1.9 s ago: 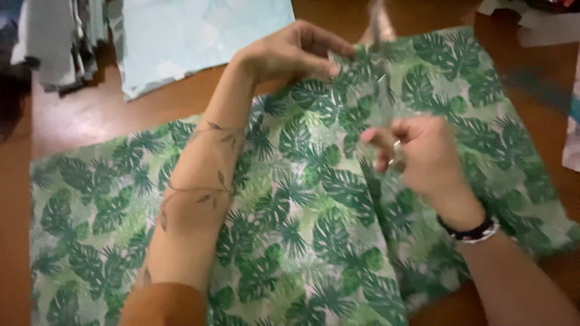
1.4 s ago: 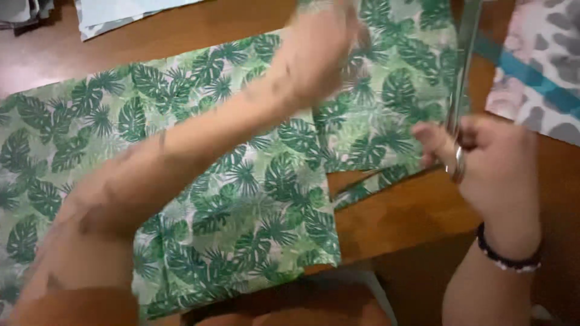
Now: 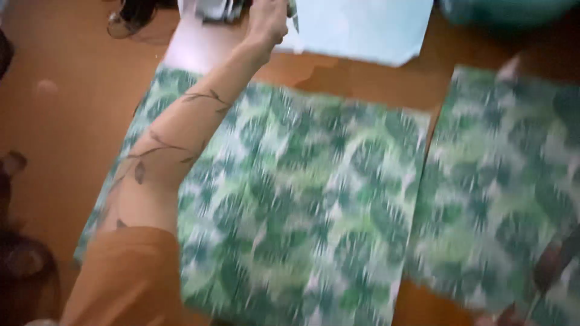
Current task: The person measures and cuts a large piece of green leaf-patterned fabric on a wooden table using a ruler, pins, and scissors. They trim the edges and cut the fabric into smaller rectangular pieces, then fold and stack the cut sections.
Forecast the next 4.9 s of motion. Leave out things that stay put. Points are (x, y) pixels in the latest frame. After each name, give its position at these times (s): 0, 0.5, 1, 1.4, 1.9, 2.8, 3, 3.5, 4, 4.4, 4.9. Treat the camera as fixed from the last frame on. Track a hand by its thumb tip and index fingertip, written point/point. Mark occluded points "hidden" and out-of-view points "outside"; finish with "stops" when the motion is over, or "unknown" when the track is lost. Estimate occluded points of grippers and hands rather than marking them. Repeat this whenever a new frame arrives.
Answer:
metal scissors: hidden hidden (578, 228) outside outside outside outside outside outside outside outside
small green leaf-patterned fabric rectangle: (503, 190) (503, 190) (503, 190) (503, 190) (514, 167) outside outside (553, 200) (472, 202) (476, 225) (478, 228)
green leaf-patterned fabric scrap: (292, 13) outside outside hidden hidden hidden hidden hidden hidden hidden hidden
left hand: (303, 0)/outside outside (385, 57)/(404, 9) (355, 256)/(354, 219) (463, 251)/(420, 261) outside/(551, 323) (511, 224)/(504, 235) outside/(432, 325) outside outside outside

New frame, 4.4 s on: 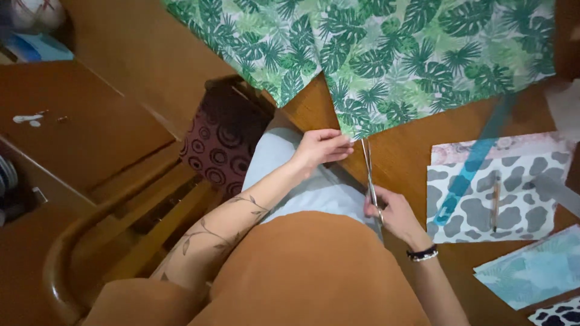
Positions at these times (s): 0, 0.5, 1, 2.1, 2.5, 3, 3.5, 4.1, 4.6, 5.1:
metal scissors: (370, 177) (363, 171) (362, 172) (360, 173) (364, 169) (370, 163) (355, 143) stops
left hand: (349, 138)/(349, 137) (350, 138)/(350, 137) (349, 140)/(348, 139) (349, 140)/(347, 141) (349, 139)/(348, 139) (349, 140)/(347, 141) (347, 142)/(346, 144) (348, 143)/(344, 145) (340, 114)/(333, 112) (332, 96)/(327, 92)
right hand: (355, 211)/(366, 207) (352, 197)/(362, 196) (350, 196)/(360, 196) (345, 190)/(361, 199) (356, 192)/(365, 195) (368, 190)/(376, 196) (348, 168)/(356, 174) (342, 165)/(357, 174) (340, 164)/(356, 177) (346, 172)/(356, 177)

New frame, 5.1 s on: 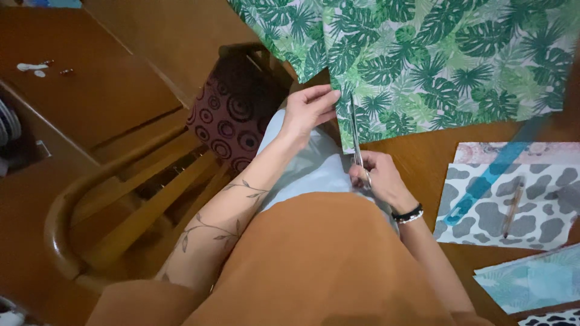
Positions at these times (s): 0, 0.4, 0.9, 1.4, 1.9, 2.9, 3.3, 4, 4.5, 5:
metal scissors: (356, 145) (354, 127) (355, 130) (355, 131) (354, 113) (352, 114) (352, 97) (353, 94) (350, 92) (350, 82)
small green leaf-patterned fabric rectangle: (444, 56) (444, 51) (447, 51) (450, 48) stops
narrow green leaf-patterned fabric strip: (345, 127) (344, 117) (344, 113) (343, 106) (342, 101) (340, 96) (341, 93) (342, 89) (339, 87) (338, 85)
left hand: (341, 93)/(337, 88) (341, 95)/(336, 91) (342, 95)/(338, 92) (336, 65)/(335, 57) (337, 73)/(331, 52) (334, 48)/(333, 30) (333, 50)/(330, 30) (333, 50)/(331, 29) (331, 26)/(332, 12) (331, 33)/(328, 17)
right hand: (343, 172)/(354, 178) (339, 149)/(357, 158) (338, 147)/(356, 159) (337, 149)/(360, 161) (338, 135)/(356, 142) (335, 131)/(364, 142) (340, 120)/(361, 128) (336, 112)/(360, 126) (334, 113)/(363, 122) (332, 99)/(359, 111)

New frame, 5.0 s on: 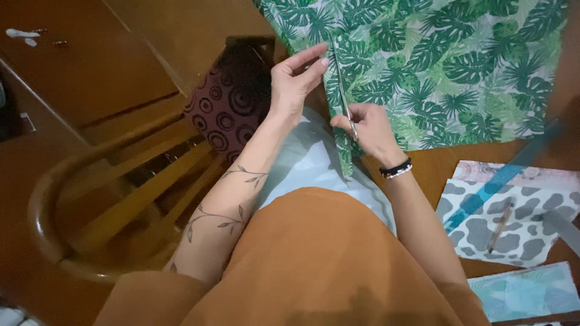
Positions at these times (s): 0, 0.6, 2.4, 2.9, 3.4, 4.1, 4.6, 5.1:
metal scissors: (345, 104) (432, 116) hidden (494, 194) (509, 203) stops
small green leaf-patterned fabric rectangle: (442, 71) (462, 84) (462, 84) (462, 84) (442, 96) (437, 112) (438, 111) (445, 122)
narrow green leaf-patterned fabric strip: (334, 107) (348, 100) outside hidden hidden hidden hidden hidden
left hand: (327, 62)/(325, 47) (349, 80)/(342, 51) outside outside (380, 157)/(415, 145) (393, 171)/(434, 164) (416, 167)/(454, 148) (460, 122)/(484, 95)
right hand: (329, 119)/(355, 130) (411, 116)/(426, 129) unknown

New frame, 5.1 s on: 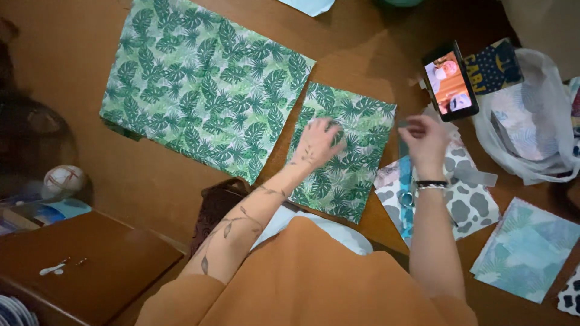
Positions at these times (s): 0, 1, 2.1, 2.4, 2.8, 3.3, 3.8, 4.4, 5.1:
small green leaf-patterned fabric rectangle: (343, 152) (340, 150) (308, 101) (305, 98) (301, 96) (307, 94) (276, 99) (283, 108) (295, 107)
left hand: (344, 147)/(341, 127) (326, 110)/(328, 83) (259, 109)/(260, 113) (268, 115)/(270, 118) (264, 123)/(265, 132) (272, 141)/(268, 143) (232, 106)/(231, 109) (292, 160)/(293, 164) (322, 159)/(318, 158)
right hand: (400, 132)/(404, 123) (354, 105)/(357, 100) (268, 127)/(272, 123) (265, 117)/(270, 115) (289, 136)/(291, 131) (273, 147)/(276, 144) (317, 158)/(315, 152) (321, 161)/(323, 158) (325, 157)/(331, 157)

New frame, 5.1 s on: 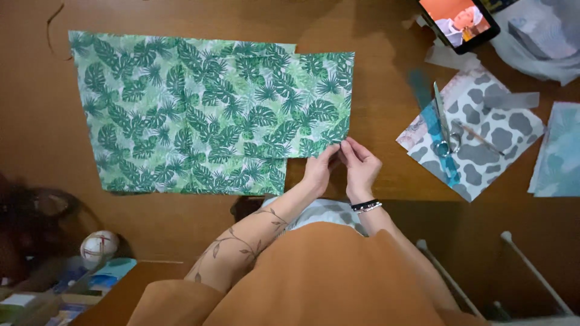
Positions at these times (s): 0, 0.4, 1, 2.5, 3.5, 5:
small green leaf-patterned fabric rectangle: (295, 105) (297, 109) (312, 117) (311, 117) (315, 129) (326, 134)
left hand: (341, 144)/(336, 144) (344, 148)/(342, 150) (370, 177)/(373, 176) (344, 138)/(358, 98) (324, 115)/(314, 82) (328, 119)/(326, 88)
right hand: (344, 142)/(349, 138) (361, 153)/(367, 148) (539, 102)/(532, 100) (361, 114)/(365, 110) (351, 93)/(352, 85) (381, 102)/(379, 95)

